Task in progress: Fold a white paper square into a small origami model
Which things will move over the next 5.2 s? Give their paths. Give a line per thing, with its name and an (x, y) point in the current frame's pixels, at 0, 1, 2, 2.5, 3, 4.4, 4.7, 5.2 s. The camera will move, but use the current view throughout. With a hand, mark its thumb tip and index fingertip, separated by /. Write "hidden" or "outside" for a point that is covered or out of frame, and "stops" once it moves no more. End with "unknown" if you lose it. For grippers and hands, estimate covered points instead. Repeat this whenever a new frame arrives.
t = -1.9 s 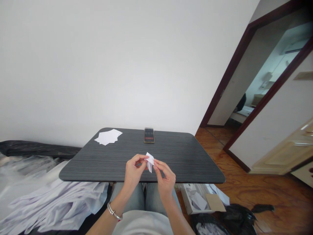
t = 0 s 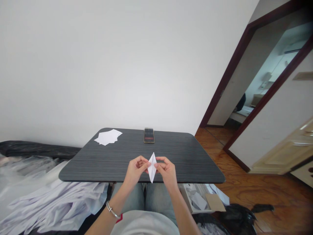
left hand: (152, 163)/(149, 165) (157, 171)/(154, 162) (158, 174)/(154, 163) (158, 173)/(151, 174) (156, 168)/(152, 174) (150, 161)/(149, 170) (157, 169)/(151, 172) (158, 171)/(151, 174)
right hand: (155, 163)/(156, 160) (157, 161)/(157, 167) (157, 161)/(156, 167) (152, 165)/(152, 166) (154, 162)/(153, 167) (155, 162)/(157, 166) (155, 162)/(156, 165) (152, 164)/(153, 167)

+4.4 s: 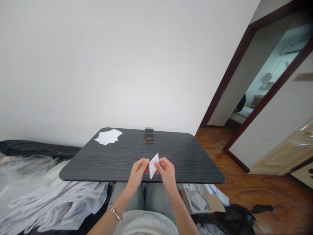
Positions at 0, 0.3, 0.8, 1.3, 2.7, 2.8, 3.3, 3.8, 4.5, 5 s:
left hand: (150, 161)/(149, 169) (157, 169)/(151, 172) (158, 171)/(151, 174) (157, 169)/(152, 173) (153, 167)/(156, 162) (154, 168)/(157, 161) (153, 166)/(154, 166) (151, 163)/(153, 168) (155, 168)/(150, 171) (157, 170)/(152, 172)

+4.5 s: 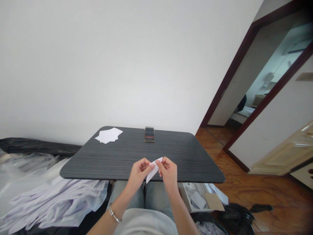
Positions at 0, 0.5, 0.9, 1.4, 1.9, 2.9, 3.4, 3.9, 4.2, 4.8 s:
left hand: (156, 166)/(151, 170) (158, 169)/(152, 171) (158, 169)/(152, 171) (157, 168)/(151, 170) (160, 168)/(155, 173) (161, 169)/(154, 174) (158, 166)/(155, 172) (159, 168)/(157, 165) (157, 165)/(151, 161) (160, 170)/(153, 166)
right hand: (156, 160)/(158, 166) (160, 158)/(160, 168) (164, 156)/(160, 166) (159, 159)/(158, 162) (159, 159)/(157, 165) (162, 157)/(159, 161) (159, 160)/(156, 166) (161, 157)/(157, 163) (154, 164)/(152, 159) (159, 157)/(156, 166)

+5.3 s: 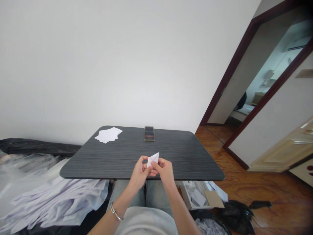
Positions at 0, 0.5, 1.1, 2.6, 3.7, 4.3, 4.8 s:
left hand: (156, 165)/(150, 161) (157, 168)/(151, 161) (159, 168)/(153, 161) (155, 162)/(155, 168) (155, 163)/(157, 166) (154, 163)/(158, 168) (154, 162)/(152, 168)
right hand: (151, 162)/(150, 162) (155, 159)/(154, 163) (161, 155)/(157, 158) (155, 157)/(152, 161) (156, 157)/(153, 161) (158, 156)/(158, 162) (154, 159)/(152, 157)

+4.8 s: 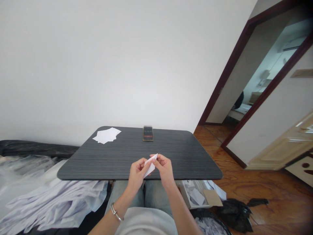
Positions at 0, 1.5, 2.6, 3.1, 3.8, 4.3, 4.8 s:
left hand: (152, 162)/(151, 168) (153, 163)/(150, 171) (153, 165)/(149, 172) (153, 165)/(150, 171) (144, 158)/(150, 168) (145, 158)/(149, 165) (153, 165)/(152, 161)
right hand: (153, 159)/(151, 157) (154, 159)/(151, 161) (164, 152)/(159, 153) (156, 156)/(153, 161) (154, 157)/(153, 163) (153, 158)/(152, 160) (156, 156)/(154, 155)

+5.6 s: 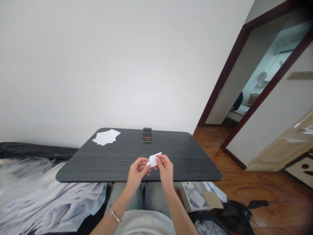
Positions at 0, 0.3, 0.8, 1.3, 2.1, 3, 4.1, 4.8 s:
folded white origami paper: (153, 161) (151, 161) (149, 160) (150, 162) (151, 161) (151, 162) (146, 163) (148, 165)
left hand: (152, 166)/(149, 162) (147, 161)/(146, 161) (145, 160)/(144, 158) (146, 161)/(148, 161) (147, 163)/(149, 158) (149, 166)/(150, 158) (145, 165)/(146, 160) (148, 165)/(148, 155)
right hand: (157, 158)/(156, 158) (155, 159)/(154, 159) (151, 163)/(151, 162) (151, 163)/(151, 167) (153, 162)/(152, 158) (155, 161)/(152, 158) (148, 168)/(147, 156) (151, 163)/(147, 159)

